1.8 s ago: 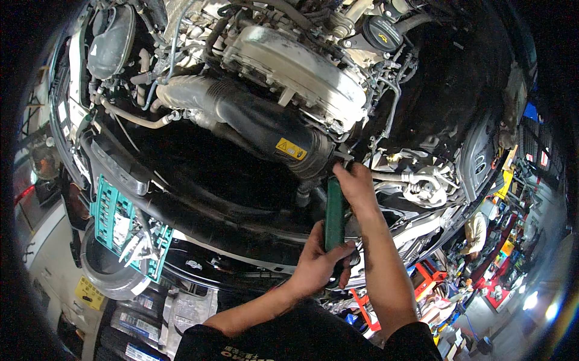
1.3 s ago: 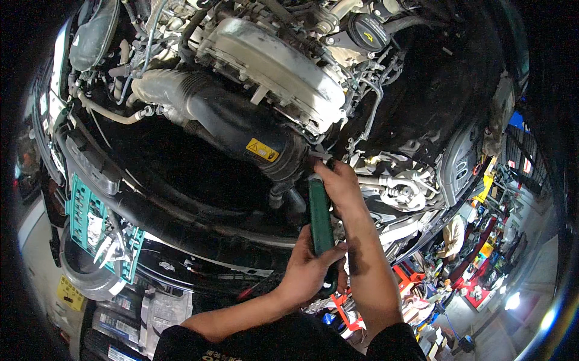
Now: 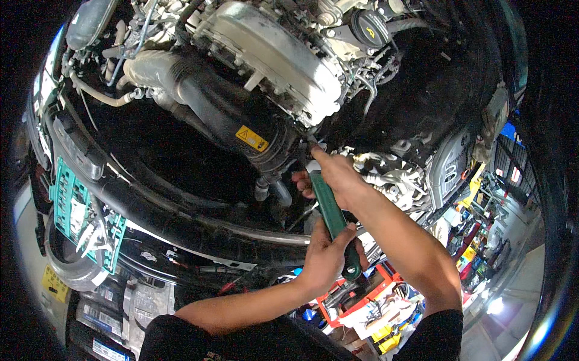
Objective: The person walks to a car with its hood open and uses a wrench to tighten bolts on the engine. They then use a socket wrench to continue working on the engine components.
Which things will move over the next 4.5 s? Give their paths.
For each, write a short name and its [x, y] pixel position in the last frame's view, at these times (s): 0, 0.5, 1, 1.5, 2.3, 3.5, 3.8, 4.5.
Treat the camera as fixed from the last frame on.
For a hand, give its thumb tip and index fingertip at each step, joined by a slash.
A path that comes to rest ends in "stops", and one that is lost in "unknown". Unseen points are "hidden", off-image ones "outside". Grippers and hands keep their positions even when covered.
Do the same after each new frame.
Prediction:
green-handled adjustable wrench: [327, 200] [347, 198] [354, 195] [354, 195] [350, 195] [306, 239] [209, 263] [222, 285]
left hand: [355, 227]/[348, 219] [373, 211]/[366, 210] [388, 203]/[379, 196] [388, 202]/[380, 199] [379, 203]/[373, 199] [296, 281]/[278, 256] [209, 303]/[196, 292] [209, 304]/[203, 289]
right hand: [310, 149]/[303, 162] [313, 150]/[311, 164] [316, 147]/[318, 167] [316, 146]/[319, 166] [313, 147]/[316, 160] [324, 217]/[303, 214] [287, 161]/[291, 155] [286, 184]/[303, 178]

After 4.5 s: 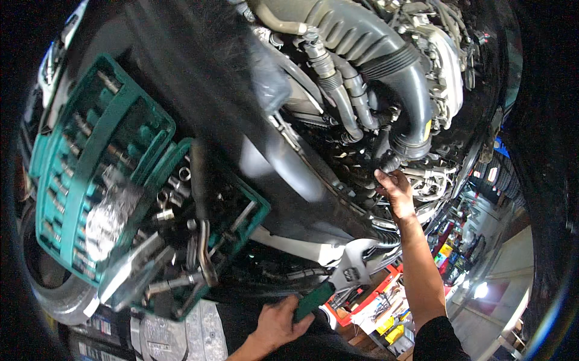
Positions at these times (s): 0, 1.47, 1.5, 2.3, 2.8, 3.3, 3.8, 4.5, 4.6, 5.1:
green-handled adjustable wrench: [327, 287] [244, 260] [243, 262] [245, 241] [58, 191] [123, 287] [125, 280] [128, 268] [128, 268] hidden
left hand: [312, 315]/[300, 300] [267, 289]/[265, 292] [267, 288]/[265, 291] [269, 280]/[264, 281] [162, 297]/[118, 272] [141, 297]/[138, 294] [167, 234]/[170, 235] [160, 298]/[152, 290] [217, 298]/[214, 296] [326, 282]/[333, 274]
right hand: [381, 174]/[383, 171] [381, 150]/[376, 151] [380, 149]/[374, 148] [353, 190]/[356, 165] [383, 259]/[384, 255] [354, 298]/[352, 292] [315, 332]/[313, 328] [336, 314]/[339, 308] [353, 296]/[358, 289] [357, 266]/[366, 258]

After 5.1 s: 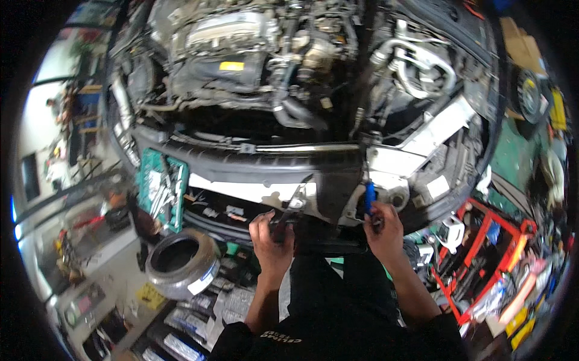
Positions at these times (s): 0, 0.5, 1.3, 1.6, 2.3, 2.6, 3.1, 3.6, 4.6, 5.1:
black-handled ratchet socket wrench: [168, 185] [168, 186] [200, 169] [281, 125] [281, 91] [281, 91] [274, 85] [276, 87] [287, 88] [283, 85]
left hand: [287, 228]/[273, 213] [176, 210]/[167, 205] [195, 189]/[188, 179] [258, 136]/[260, 121] [261, 99]/[264, 100] [264, 97]/[266, 100] [265, 96]/[272, 98] [261, 93]/[268, 94] [268, 89]/[270, 91] [268, 87]/[272, 88]
right hand: [367, 219]/[374, 205] [386, 214]/[386, 205] [284, 182]/[288, 143] [290, 124]/[290, 124] [279, 86]/[281, 93] [278, 82]/[283, 90] [262, 80]/[275, 84] [270, 86]/[280, 88] [300, 83]/[294, 87] [280, 78]/[284, 84]

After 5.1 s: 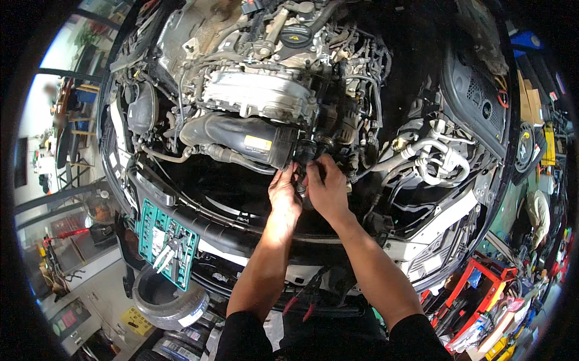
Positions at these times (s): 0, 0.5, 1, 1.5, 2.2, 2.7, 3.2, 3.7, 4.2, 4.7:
black-handled ratchet socket wrench: [309, 167] [306, 171] [299, 176] [288, 196] [296, 186] [293, 188] [283, 185] [281, 186] [280, 190] [286, 189]
left hand: [290, 161]/[292, 161] [283, 162]/[289, 167] [285, 161]/[290, 165] [287, 182]/[289, 183] [310, 189]/[302, 181] [309, 189]/[302, 183] [303, 186]/[292, 193] [302, 187]/[292, 193] [301, 191]/[293, 190] [304, 190]/[299, 193]
right hand: [310, 162]/[312, 168] [314, 164]/[312, 168] [291, 175]/[304, 174] [277, 244]/[284, 215] [320, 153]/[332, 133] [320, 151]/[330, 135] [316, 151]/[327, 138] [322, 141]/[331, 134] [319, 128]/[313, 134] [318, 131]/[310, 137]

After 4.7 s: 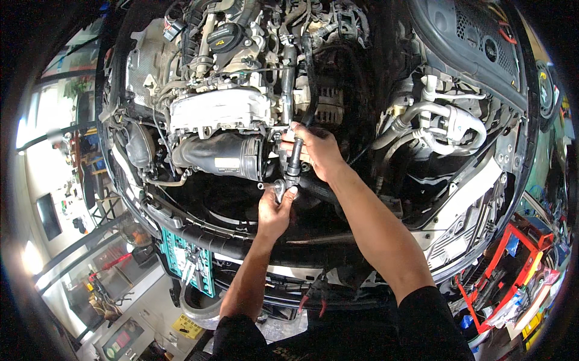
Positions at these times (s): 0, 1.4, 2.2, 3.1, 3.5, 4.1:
black-handled ratchet socket wrench: [276, 192] [243, 223] [220, 276] [199, 276] [198, 263] [203, 262]
left hand: [294, 189]/[290, 192] [272, 219]/[265, 207] [236, 278]/[230, 267] [211, 276]/[204, 276] [205, 265]/[199, 266] [203, 271]/[188, 267]
right hand: [294, 124]/[290, 130] [306, 101]/[301, 114] [300, 106]/[301, 108] [359, 155]/[357, 139] [382, 233]/[381, 220] [323, 133]/[332, 116]

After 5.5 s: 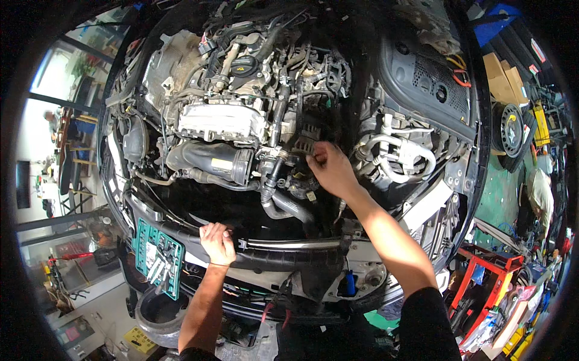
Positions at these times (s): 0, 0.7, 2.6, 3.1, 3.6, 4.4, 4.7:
blue-handled screwdriver: [350, 280] [350, 280] [350, 280] [350, 280] [350, 280] [341, 271] [314, 313]
left hand: [229, 232]/[229, 232] [229, 231]/[228, 229] [231, 230]/[230, 229] [225, 224]/[226, 226] [216, 224]/[210, 219] [350, 282]/[334, 281] [322, 316]/[309, 317]
right hand: [310, 159]/[317, 147] [296, 150]/[294, 136] [330, 247]/[327, 237] [325, 329]/[323, 322] [400, 302]/[401, 298] [460, 182]/[462, 168] [463, 180]/[464, 168]

